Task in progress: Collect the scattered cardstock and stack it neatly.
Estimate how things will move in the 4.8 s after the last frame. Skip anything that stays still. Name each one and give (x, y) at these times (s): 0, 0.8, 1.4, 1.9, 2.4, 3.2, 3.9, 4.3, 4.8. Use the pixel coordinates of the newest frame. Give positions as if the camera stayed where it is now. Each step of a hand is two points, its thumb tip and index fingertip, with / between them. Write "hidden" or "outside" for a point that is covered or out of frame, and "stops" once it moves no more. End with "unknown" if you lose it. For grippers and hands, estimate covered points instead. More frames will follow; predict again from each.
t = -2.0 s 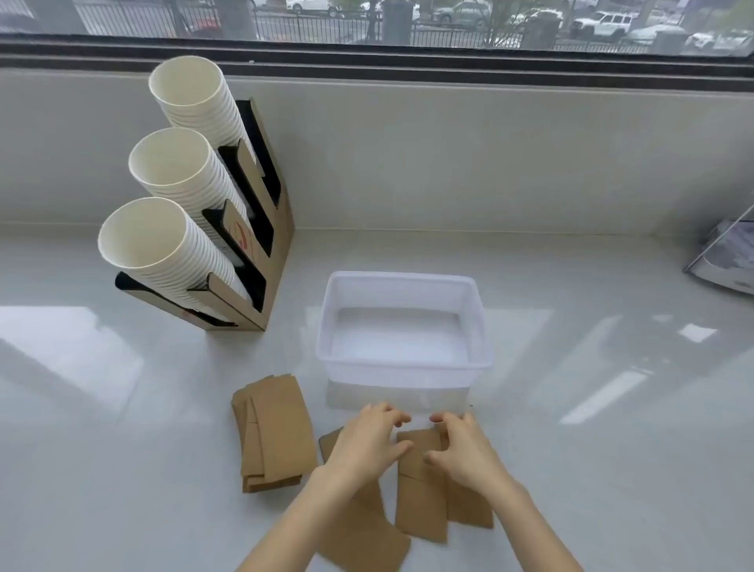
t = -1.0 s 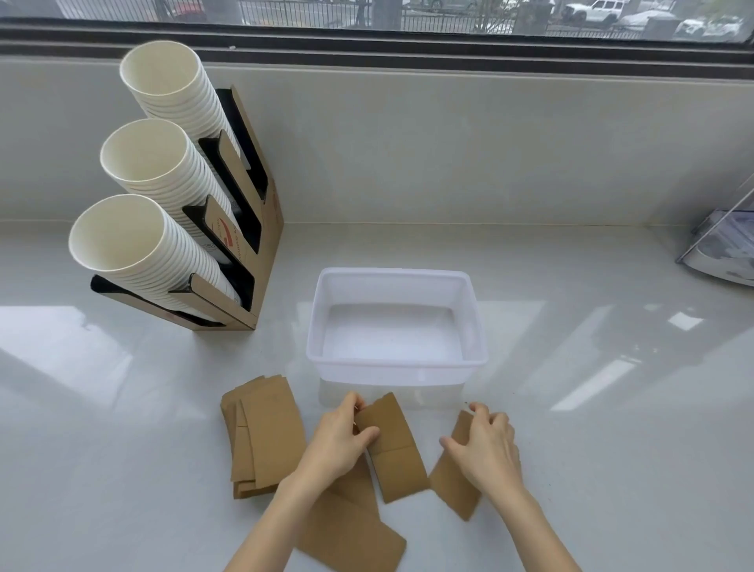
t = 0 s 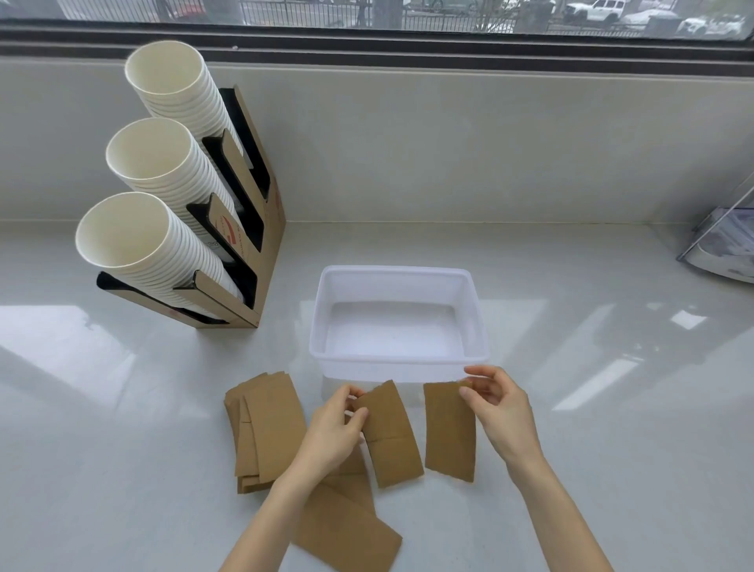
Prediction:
brown cardstock sleeve: (390, 434) (380, 398) hidden hidden hidden hidden hidden hidden hidden
brown cardstock sleeve: (450, 429) (412, 424) (346, 401) (299, 389) (300, 388) (309, 379) hidden hidden hidden
brown cardstock sleeve: (349, 476) (349, 476) (349, 476) (349, 476) (344, 456) (342, 411) (309, 422) (290, 432) (283, 444)
left hand: (363, 399)/(366, 396) (392, 398)/(391, 393) (313, 383)/(323, 374) (262, 380)/(269, 368) (263, 378)/(272, 368) (302, 378)/(319, 382) (297, 395)/(293, 379) (269, 409)/(264, 390) (268, 410)/(265, 391)
right hand: (459, 386)/(461, 372) (399, 375)/(397, 365) (397, 384)/(386, 379) (328, 458)/(348, 399) (357, 432)/(355, 389) (352, 378)/(336, 355) (352, 389)/(349, 366) (327, 518)/(349, 460) (351, 494)/(344, 469)

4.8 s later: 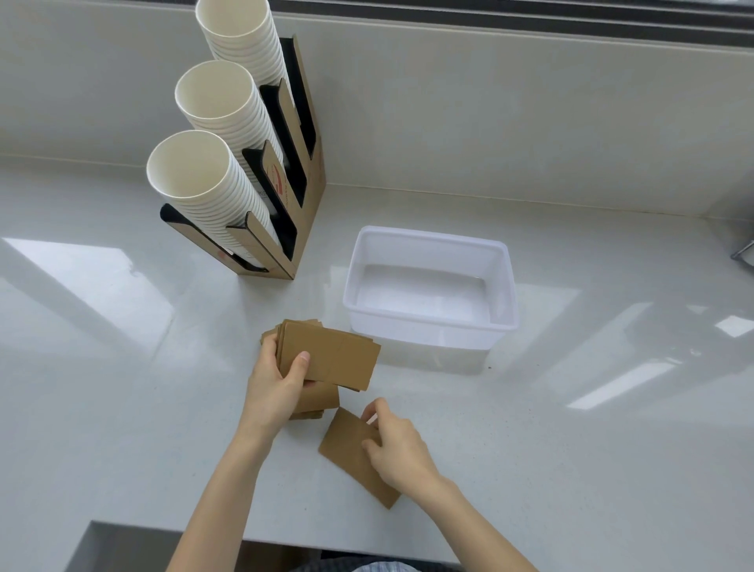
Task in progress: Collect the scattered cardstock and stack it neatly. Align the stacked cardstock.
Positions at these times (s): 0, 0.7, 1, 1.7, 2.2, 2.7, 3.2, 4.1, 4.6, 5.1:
brown cardstock sleeve: (330, 355) (346, 349) hidden hidden hidden hidden hidden hidden hidden hidden
brown cardstock sleeve: (360, 455) (399, 379) (396, 382) (419, 381) (429, 393) (430, 389) (428, 393) (310, 347) (302, 355) (298, 357)
stack of brown cardstock sleeves: (309, 394) (309, 394) (309, 394) (309, 394) (309, 394) (309, 394) (309, 394) (309, 394) (309, 394) (294, 365)
left hand: (304, 347)/(302, 330) (346, 348)/(354, 341) (376, 360)/(378, 350) (394, 371)/(394, 361) (399, 390)/(393, 356) (391, 389)/(400, 375) (397, 386)/(399, 370) (296, 316)/(292, 296) (301, 331)/(291, 304) (299, 343)/(248, 333)
right hand: (371, 435)/(366, 413) (403, 354)/(395, 343) (390, 357)/(386, 343) (453, 379)/(453, 353) (457, 399)/(453, 371) (461, 399)/(453, 379) (459, 391)/(455, 373) (332, 349)/(332, 348) (316, 361)/(329, 358) (310, 365)/(328, 339)

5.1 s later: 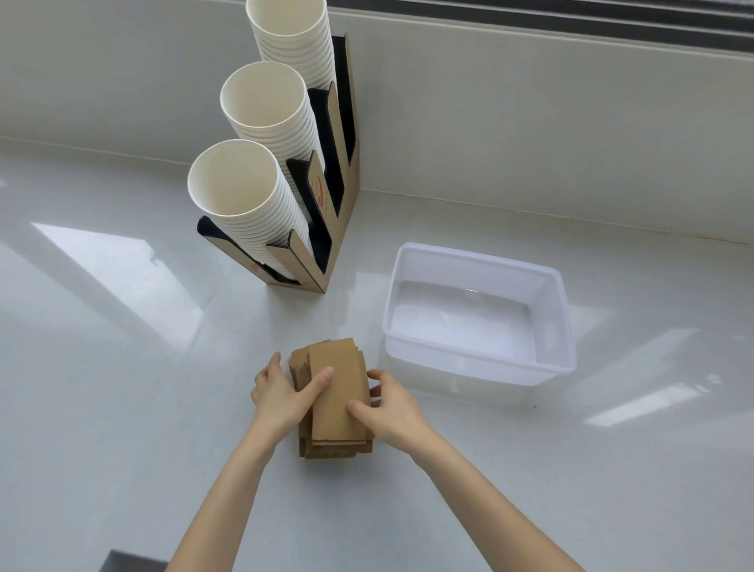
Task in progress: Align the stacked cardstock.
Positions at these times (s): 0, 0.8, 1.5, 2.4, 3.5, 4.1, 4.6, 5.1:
stack of brown cardstock sleeves: (331, 399) (326, 403) (334, 404) (400, 412) (467, 451) (469, 454) (468, 458) (470, 462)
left hand: (335, 371)/(278, 352) (335, 379)/(322, 368) (339, 374)/(310, 363) (383, 385)/(353, 363) (448, 463)/(401, 369) (468, 498)/(399, 383) (460, 508)/(400, 390) (461, 509)/(409, 397)
right hand: (346, 397)/(364, 366) (338, 408)/(343, 377) (347, 406)/(358, 376) (425, 423)/(418, 391) (479, 437)/(492, 380) (475, 436)/(499, 379) (469, 444)/(501, 379) (471, 494)/(506, 394)

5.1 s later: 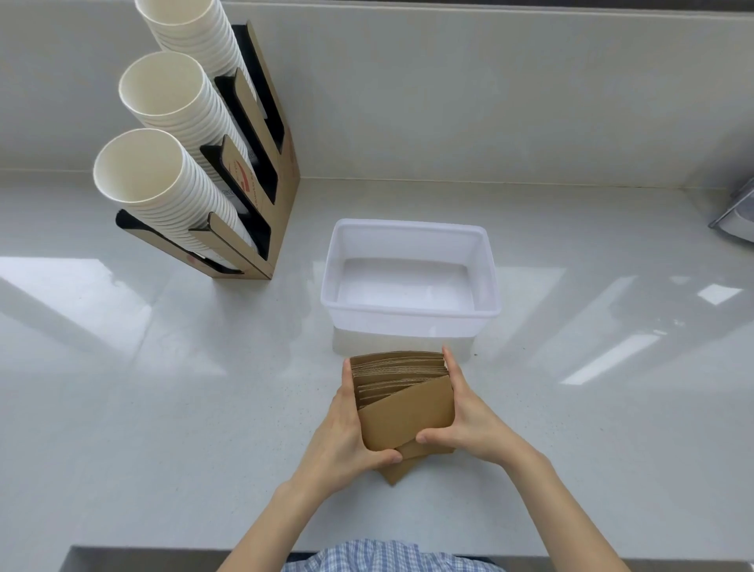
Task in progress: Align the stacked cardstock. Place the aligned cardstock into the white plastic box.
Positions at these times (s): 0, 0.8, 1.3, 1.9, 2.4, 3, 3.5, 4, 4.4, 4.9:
stack of brown cardstock sleeves: (403, 403) (402, 368) (402, 379) (396, 374) (397, 373) (394, 368) (392, 368) (394, 370) (404, 315) (412, 250)
left hand: (405, 450)/(345, 355) (393, 406)/(342, 319) (391, 410)/(348, 331) (394, 399)/(374, 333) (390, 403)/(364, 337) (367, 393)/(365, 333) (365, 393)/(374, 337) (373, 401)/(371, 346) (371, 324)/(373, 299) (388, 242)/(384, 249)
right hand: (414, 437)/(442, 344) (409, 402)/(440, 330) (410, 411)/(449, 338) (408, 403)/(436, 333) (414, 406)/(438, 335) (413, 398)/(431, 337) (411, 397)/(432, 335) (416, 398)/(422, 338) (430, 326)/(437, 285) (438, 246)/(441, 235)

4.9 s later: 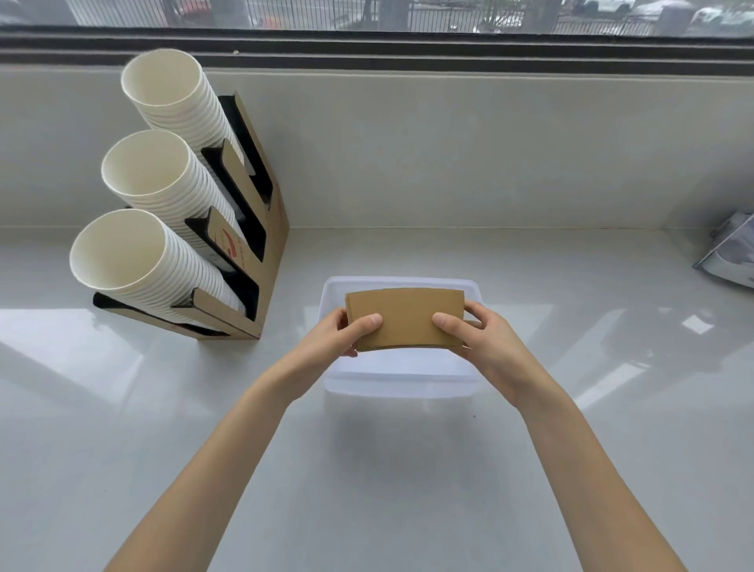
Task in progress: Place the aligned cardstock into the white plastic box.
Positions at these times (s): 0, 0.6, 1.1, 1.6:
left hand: (380, 315)/(376, 314) (386, 304)/(376, 321) (391, 320)/(387, 334) (392, 332)/(385, 347)
right hand: (432, 316)/(434, 299) (421, 299)/(426, 304) (416, 298)/(418, 304) (409, 303)/(409, 304)

